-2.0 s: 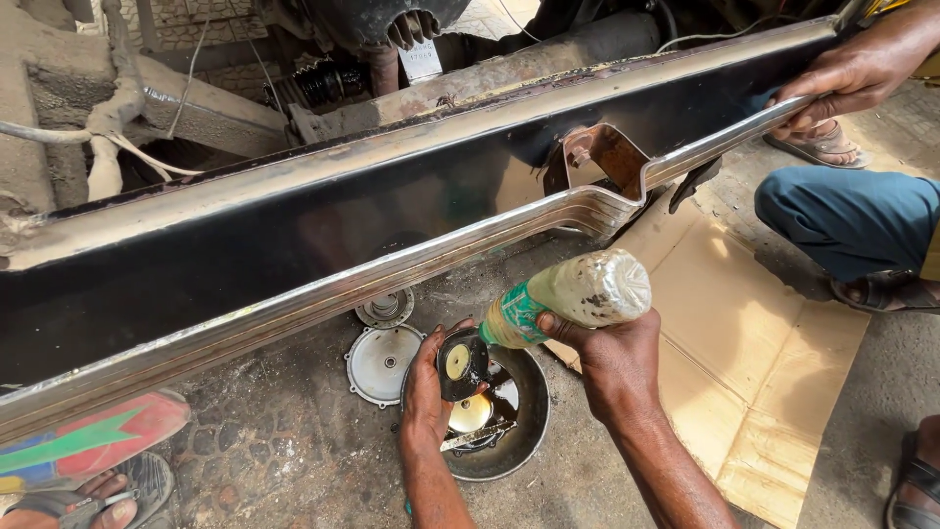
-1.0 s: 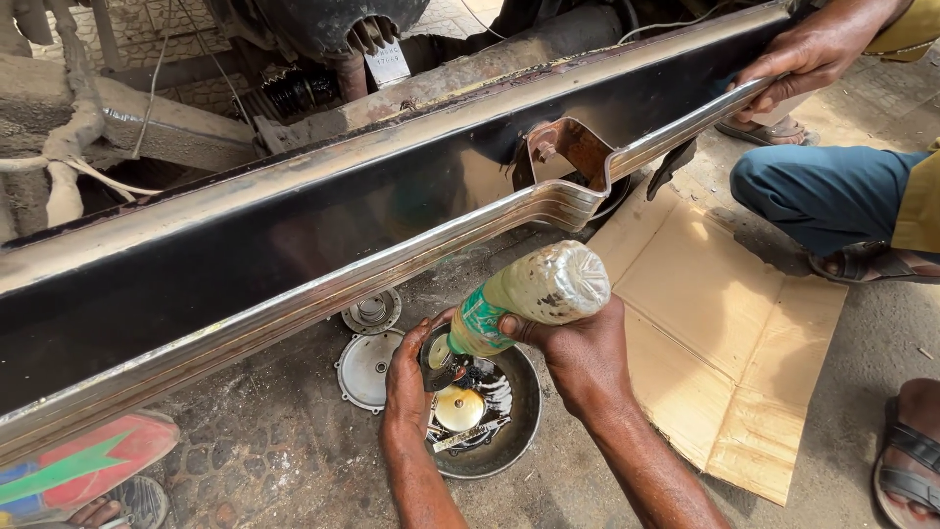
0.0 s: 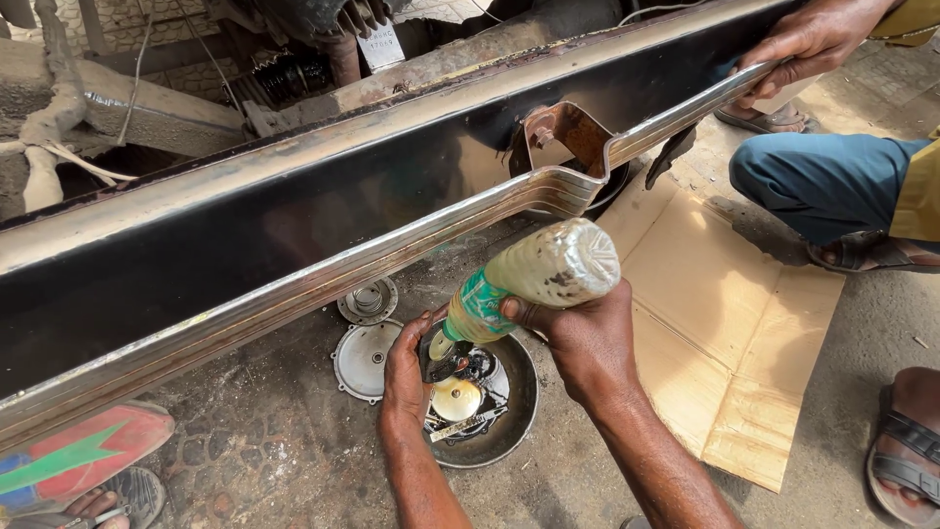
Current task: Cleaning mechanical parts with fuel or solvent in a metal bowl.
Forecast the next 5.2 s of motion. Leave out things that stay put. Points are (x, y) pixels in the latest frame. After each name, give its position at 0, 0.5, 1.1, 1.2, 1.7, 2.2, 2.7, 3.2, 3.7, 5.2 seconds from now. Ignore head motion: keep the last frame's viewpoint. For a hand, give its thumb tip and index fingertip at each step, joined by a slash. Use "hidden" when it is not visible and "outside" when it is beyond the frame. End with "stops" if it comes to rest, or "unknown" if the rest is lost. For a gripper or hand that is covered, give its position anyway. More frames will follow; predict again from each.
plastic solvent bottle with green label: (529, 279) (537, 272) (558, 266) (555, 267) (542, 273) (539, 279) (560, 262) (566, 260) (559, 264) (559, 265)
small black diaphragm with pale center disc: (441, 350) (443, 349) (443, 344) (443, 345) (442, 345) (441, 347) (467, 356) (472, 358) (460, 334) (454, 330)
left hand: (418, 318)/(447, 310) (418, 317)/(450, 308) (415, 317)/(454, 305) (417, 316)/(455, 305) (419, 314)/(456, 305) (423, 318)/(461, 310) (444, 329)/(453, 321) (473, 352)/(472, 327) (459, 336)/(461, 328) (427, 333)/(442, 316)
right hand: (503, 311)/(518, 266) (506, 305)/(524, 260) (526, 294)/(548, 250) (523, 296)/(544, 251) (512, 305)/(528, 262) (513, 310)/(526, 265) (531, 289)/(549, 246) (539, 290)/(556, 243) (536, 291)/(550, 247) (527, 295)/(546, 248)

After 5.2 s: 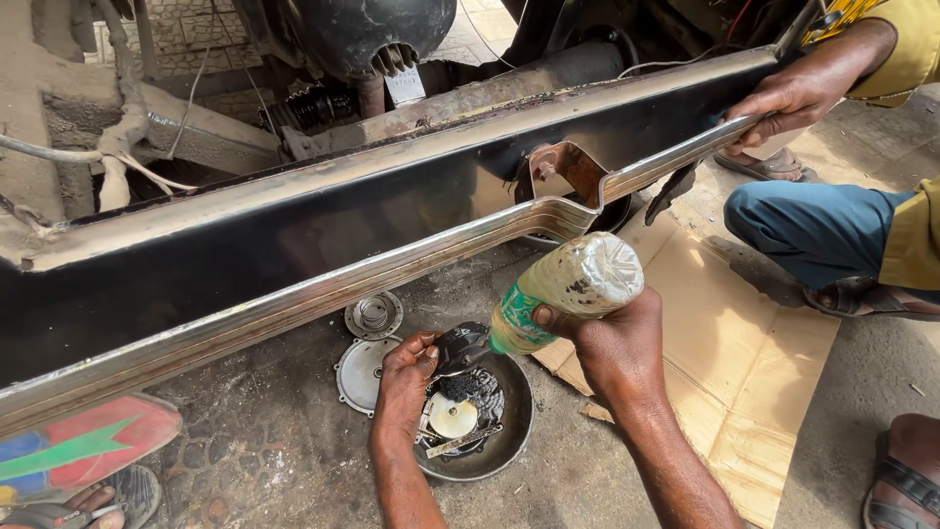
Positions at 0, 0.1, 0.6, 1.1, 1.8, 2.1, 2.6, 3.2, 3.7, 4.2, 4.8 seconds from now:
plastic solvent bottle with green label: (566, 288) (564, 287) (590, 280) (562, 289) (579, 283) (591, 275) (581, 278) (566, 285) (553, 291) (574, 283) (528, 304)
small black diaphragm with pale center disc: (461, 348) (459, 347) (458, 346) (462, 344) (458, 344) (466, 350) (469, 350) (461, 347) (459, 351) (459, 356) (454, 372)
left hand: (435, 350)/(450, 335) (434, 349)/(450, 334) (429, 352)/(437, 333) (432, 350)/(439, 331) (425, 349)/(430, 333) (440, 346)/(444, 336) (446, 346)/(460, 335) (436, 345)/(451, 333) (438, 348)/(451, 335) (439, 350)/(451, 340) (450, 353)/(453, 345)
right hand: (535, 314)/(554, 272) (537, 312)/(557, 270) (559, 303)/(581, 264) (530, 314)/(551, 272) (548, 310)/(568, 266) (563, 293)/(587, 256) (548, 298)/(574, 260) (536, 310)/(556, 268) (523, 316)/(543, 273) (547, 300)/(567, 267) (502, 330)/(517, 287)

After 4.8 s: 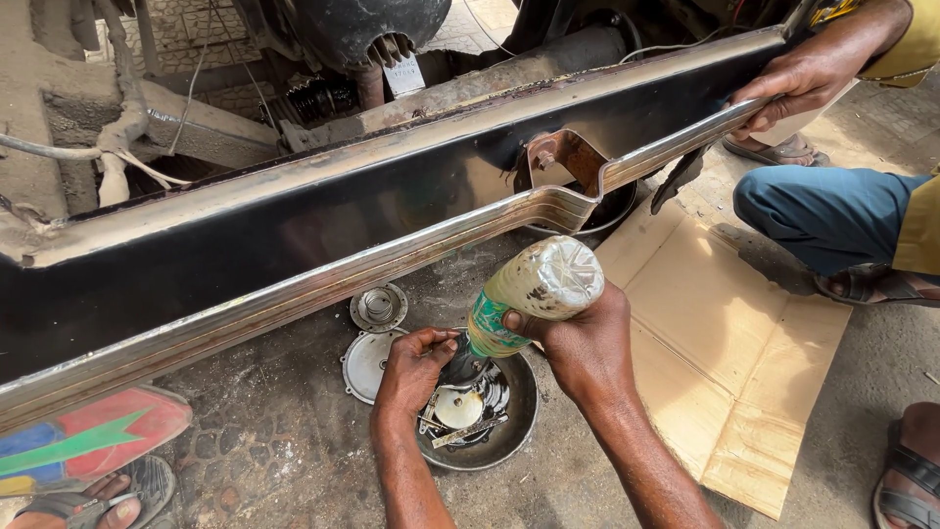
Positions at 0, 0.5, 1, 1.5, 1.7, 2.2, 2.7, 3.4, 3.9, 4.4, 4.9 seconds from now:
plastic solvent bottle with green label: (532, 294) (548, 288) (574, 273) (567, 276) (567, 275) (559, 277) (544, 283) (544, 292) (562, 289) (593, 322) (534, 282)
small black diaphragm with pale center disc: (461, 363) (465, 354) (464, 332) (458, 347) (458, 349) (459, 343) (461, 333) (456, 330) (453, 332) (454, 315) (452, 317)
left hand: (456, 345)/(460, 336) (458, 353)/(460, 350) (439, 353)/(418, 318) (441, 349)/(419, 311) (441, 346)/(419, 307) (434, 336)/(417, 309) (432, 334)/(410, 304) (431, 332)/(414, 309) (431, 330)/(416, 308) (430, 315)/(431, 292) (445, 313)/(443, 299)
right hand: (506, 321)/(520, 277) (523, 312)/(537, 270) (545, 290)/(569, 259) (536, 291)/(560, 260) (537, 292)/(562, 259) (530, 293)/(555, 260) (512, 304)/(539, 266) (512, 312)/(540, 274) (539, 305)/(559, 270) (614, 305)/(592, 308) (520, 282)/(533, 259)

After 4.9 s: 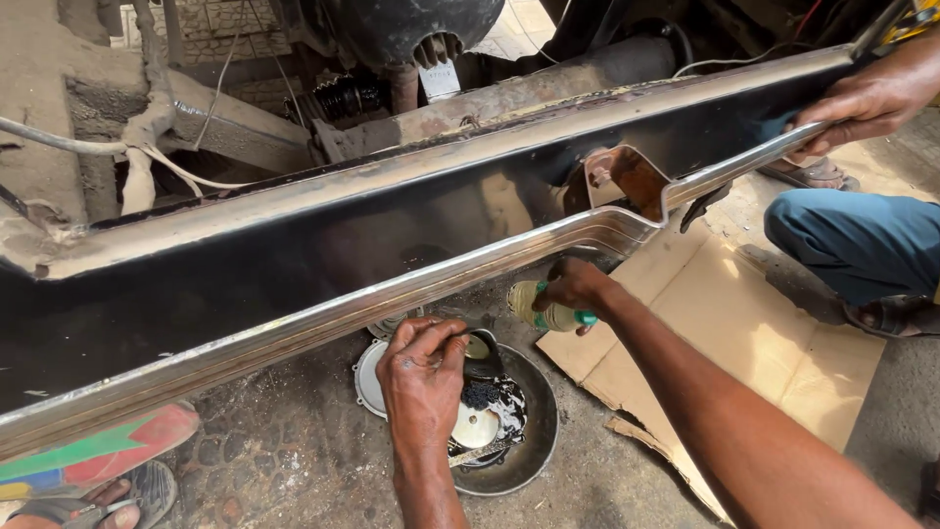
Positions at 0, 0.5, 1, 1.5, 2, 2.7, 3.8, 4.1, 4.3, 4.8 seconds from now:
plastic solvent bottle with green label: (549, 306) (531, 304) stops
small black diaphragm with pale center disc: (477, 350) (411, 292) (492, 419) (532, 392) (492, 408) (695, 337) (654, 356) stops
large black diaphragm with metal center plate: (473, 425) (473, 425) (473, 425) (473, 425) (473, 425) (473, 425) (477, 419) (475, 416) (476, 418) (483, 401)
left hand: (462, 338)/(461, 323) (459, 340)/(462, 314) (464, 380)/(466, 364) (481, 361)/(478, 343) (432, 354)/(407, 323) (441, 374)/(420, 352) (429, 398)/(420, 397) (454, 373)/(446, 406) (473, 378)/(461, 402) (474, 393)/(465, 392)
right hand: (536, 306)/(549, 281) (521, 299)/(527, 266) (537, 285)/(540, 263) (504, 383)/(512, 361) (518, 397)/(521, 394) (693, 364)/(689, 370) (496, 419)/(493, 414) (498, 413)/(487, 407) (497, 414)/(488, 408) (494, 405)/(494, 400)

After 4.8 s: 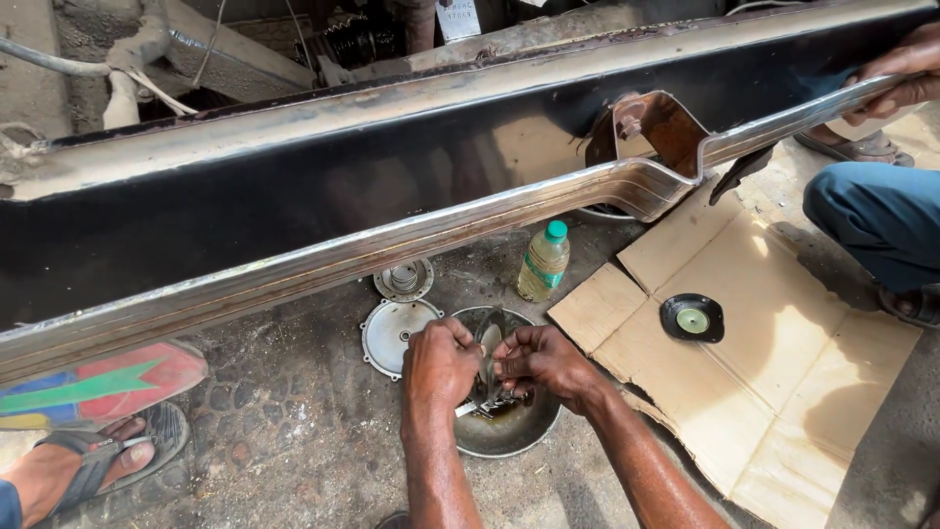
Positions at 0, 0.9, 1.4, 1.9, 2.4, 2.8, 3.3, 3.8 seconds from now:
large black diaphragm with metal center plate: (488, 360) (393, 327) stops
flat metal lever strip: (470, 407) (470, 407) (479, 359) (464, 362) (452, 345) (471, 370) (476, 374) (465, 371)
dark steel wool scrubber: (492, 349) (492, 349) (492, 349) (492, 349) (518, 362) (483, 361) (490, 342) (479, 350)
left hand: (479, 352)/(470, 351) (358, 355)/(360, 351) (426, 335)/(422, 329) (448, 337)/(448, 337) (430, 339)/(428, 334) (472, 377)/(462, 365) (469, 387)/(452, 370) (453, 383)/(438, 371)
right hand: (499, 366)/(499, 361) (505, 396)/(488, 368) (506, 386)/(508, 373) (515, 358)/(503, 344) (524, 364)/(518, 352) (488, 365)/(491, 359) (500, 337)/(506, 332) (489, 357)/(491, 351)

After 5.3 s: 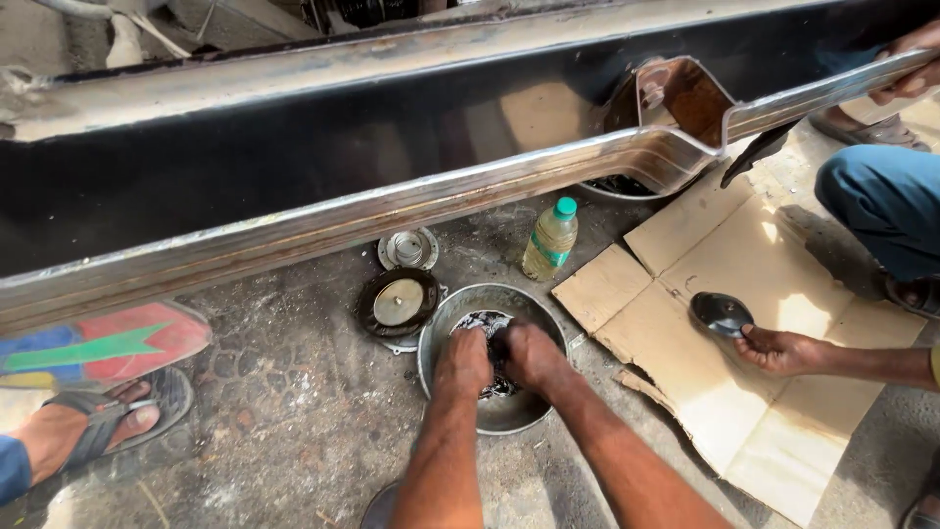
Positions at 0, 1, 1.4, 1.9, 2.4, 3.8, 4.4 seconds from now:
dark steel wool scrubber: (499, 348) (492, 317) (493, 338) (506, 350) (495, 345) (486, 350) (494, 335)
left hand: (478, 354)/(478, 350) (456, 345)/(458, 337) (459, 350)/(469, 345) (467, 362)/(473, 357) (467, 347)/(476, 339) (473, 355)/(481, 327) (455, 340)/(466, 326)
right hand: (512, 357)/(501, 339) (497, 321)/(492, 317) (506, 340)/(497, 337) (510, 354)/(513, 350) (499, 354)/(491, 333) (487, 347)/(490, 345) (501, 344)/(498, 334)

